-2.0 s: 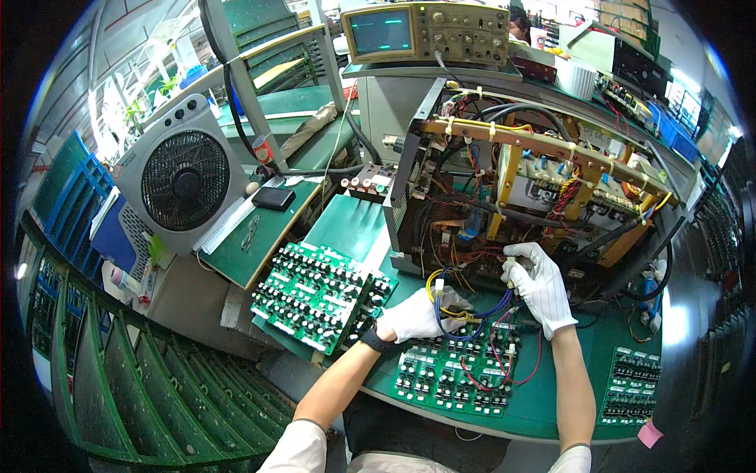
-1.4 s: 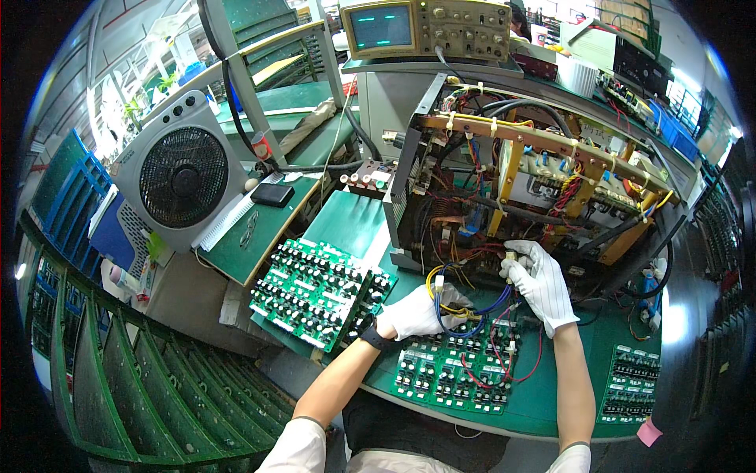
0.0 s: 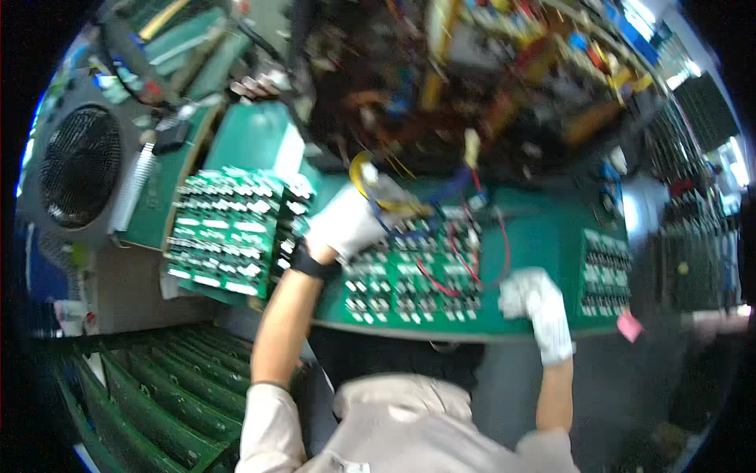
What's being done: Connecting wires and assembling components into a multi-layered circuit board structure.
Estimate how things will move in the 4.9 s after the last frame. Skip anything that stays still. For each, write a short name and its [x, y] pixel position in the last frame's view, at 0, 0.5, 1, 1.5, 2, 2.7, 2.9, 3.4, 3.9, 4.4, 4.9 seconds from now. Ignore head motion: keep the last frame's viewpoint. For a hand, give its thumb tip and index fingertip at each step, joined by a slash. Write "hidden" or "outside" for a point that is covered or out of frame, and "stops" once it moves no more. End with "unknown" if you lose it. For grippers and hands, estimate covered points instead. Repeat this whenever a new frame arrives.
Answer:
yellow and blue wire harness: [413, 209] [435, 220] [424, 212] [424, 209] [420, 208] [424, 209] [424, 208] [412, 209] [410, 208] [418, 210] [418, 206]
left hand: [410, 216]/[403, 208] [420, 221]/[423, 212] [414, 220]/[420, 210] [406, 219]/[419, 210] [405, 217]/[415, 212] [418, 217]/[413, 207] [415, 219]/[414, 208] [409, 215]/[407, 206] stops
right hand: [525, 287]/[516, 280] [505, 322]/[496, 321] [492, 256]/[489, 248] [498, 232]/[500, 228] [501, 221]/[501, 206] [470, 239]/[473, 228] [462, 233]/[465, 219] [439, 219]/[440, 207] [439, 223]/[441, 208] [456, 231]/[471, 233] [502, 182]/[494, 172]

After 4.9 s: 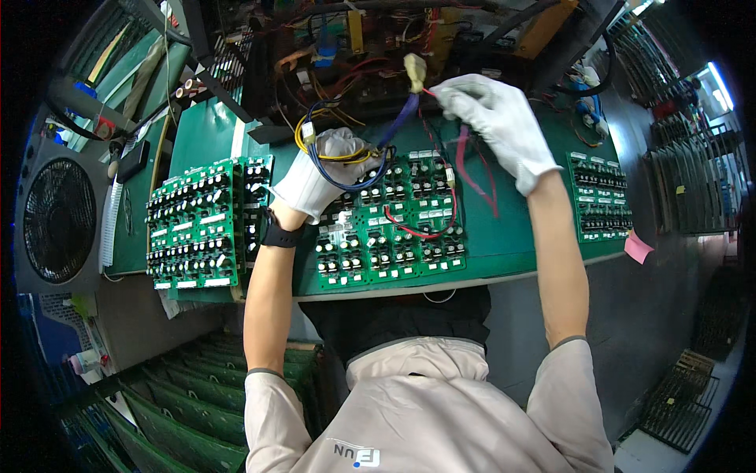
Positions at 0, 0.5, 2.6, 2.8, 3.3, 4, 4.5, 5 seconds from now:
yellow and blue wire harness: [369, 153] [373, 153] [381, 166] [371, 161] [370, 160] [412, 139] [415, 132] [414, 129]
left hand: [366, 161]/[355, 154] [374, 163]/[361, 152] [367, 166]/[365, 163] [360, 161]/[355, 160] [360, 165]/[358, 160] [415, 148]/[405, 135] [415, 146]/[391, 144] [415, 142]/[396, 140]
right hand: [445, 99]/[437, 94] [462, 142]/[462, 132] [405, 166]/[405, 162] [394, 161]/[391, 154] [393, 164]/[390, 155] [445, 136]/[436, 129] [446, 130]/[442, 124] [445, 129]/[444, 120]

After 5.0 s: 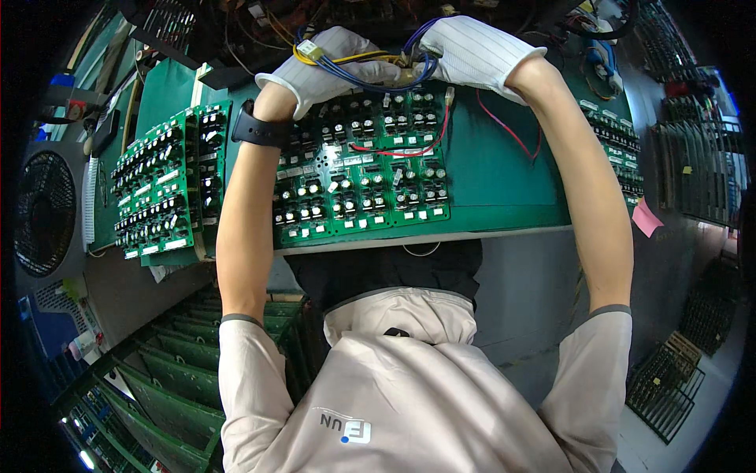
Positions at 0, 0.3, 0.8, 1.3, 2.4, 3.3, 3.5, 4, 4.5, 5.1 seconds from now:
yellow and blue wire harness: [396, 58] [395, 61] [395, 60] [394, 63] [396, 66] [406, 70] [399, 70] [398, 79] [394, 79] [409, 102]
left hand: [395, 71]/[374, 71] [393, 89]/[370, 87] [398, 69]/[382, 71] [401, 72]/[379, 75] [400, 79]/[384, 73] [400, 82]/[390, 76] [389, 79]/[378, 78] [385, 86]/[380, 72] [377, 87]/[379, 76] [406, 104]/[391, 100]
right hand: [433, 59]/[434, 50] [433, 59]/[437, 51] [433, 65]/[447, 60] [430, 66]/[447, 63] [435, 61]/[446, 61] [436, 65]/[438, 57] [430, 73]/[445, 75] [415, 86]/[427, 74] [412, 82]/[425, 74] [425, 102]/[428, 95]

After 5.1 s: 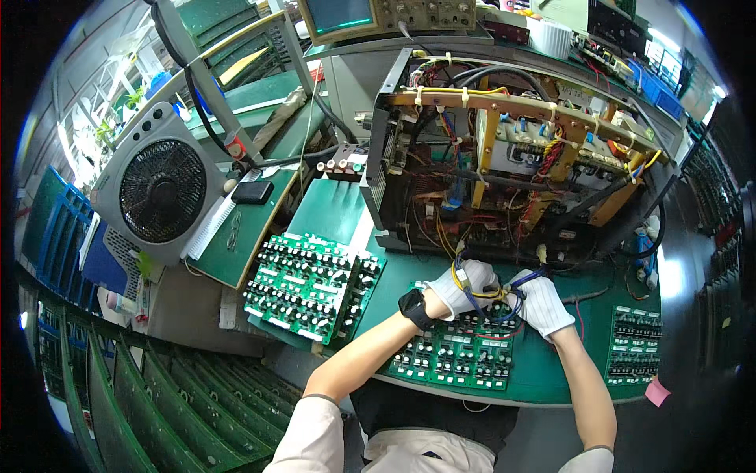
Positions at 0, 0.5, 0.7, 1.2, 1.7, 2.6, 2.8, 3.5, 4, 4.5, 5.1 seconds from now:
yellow and blue wire harness: [499, 293] [501, 273] [501, 284] [501, 279] [509, 278] [503, 289] [507, 292] [491, 280] stops
red and black wire lead: [506, 337] [506, 337] [510, 331] [521, 314] [532, 298] [532, 302] [535, 306] [530, 325] [526, 341] stops
left hand: [496, 295]/[487, 289] [493, 277]/[490, 271] [498, 286]/[496, 279] [495, 284]/[494, 277] [494, 285]/[494, 273] [499, 291]/[495, 286] [502, 290]/[497, 286] [490, 284]/[485, 277] [490, 287]/[489, 277] stops
right hand: [509, 296]/[512, 290] [513, 313]/[520, 296] [471, 337]/[479, 321] [474, 329]/[472, 314] [514, 326]/[517, 319] [503, 329]/[507, 326] [505, 334]/[509, 329] [503, 340]/[513, 317] [556, 296]/[558, 288] [554, 244]/[558, 249] [538, 259]/[545, 215]

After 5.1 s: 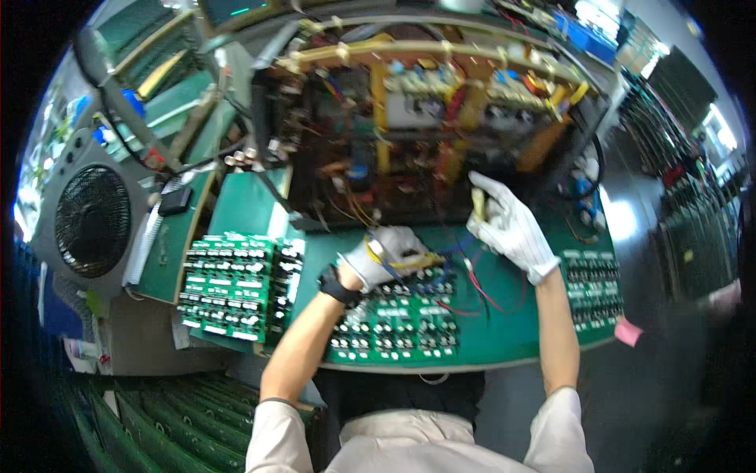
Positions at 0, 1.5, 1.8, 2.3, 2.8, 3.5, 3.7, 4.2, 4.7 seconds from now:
right hand: [469, 228]/[472, 182] [489, 205]/[490, 194] [487, 205]/[489, 193] [489, 204]/[489, 194] [489, 207]/[489, 197] [485, 259]/[484, 259] [461, 263]/[465, 252] [449, 256]/[458, 248] [456, 258]/[453, 248]

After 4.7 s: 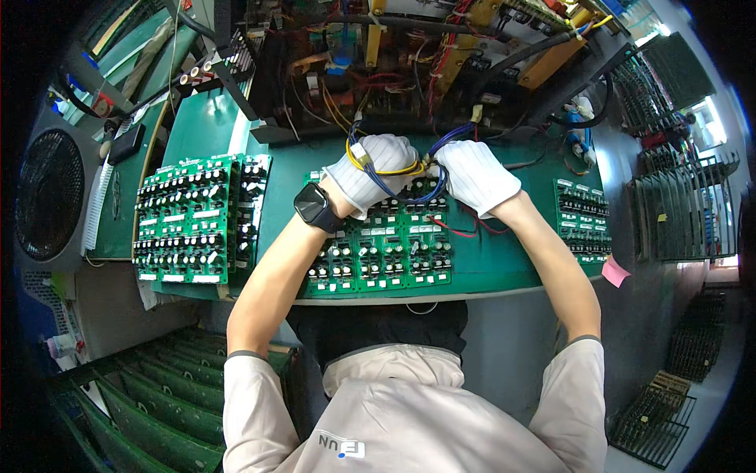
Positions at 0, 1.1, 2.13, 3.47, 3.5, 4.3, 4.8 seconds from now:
yellow and blue wire harness: [419, 166] [419, 161] [427, 161] [434, 160] [433, 160] [439, 157] [441, 156]
red and black wire lead: [465, 234] [465, 234] [454, 196] [475, 227] stops
left hand: [424, 173]/[399, 161] [416, 167]/[405, 159] [415, 166]/[404, 157] [419, 165]/[411, 155] stops
right hand: [443, 171]/[438, 160] [459, 175]/[459, 164] [445, 222]/[447, 213] [446, 279]/[448, 273] stops

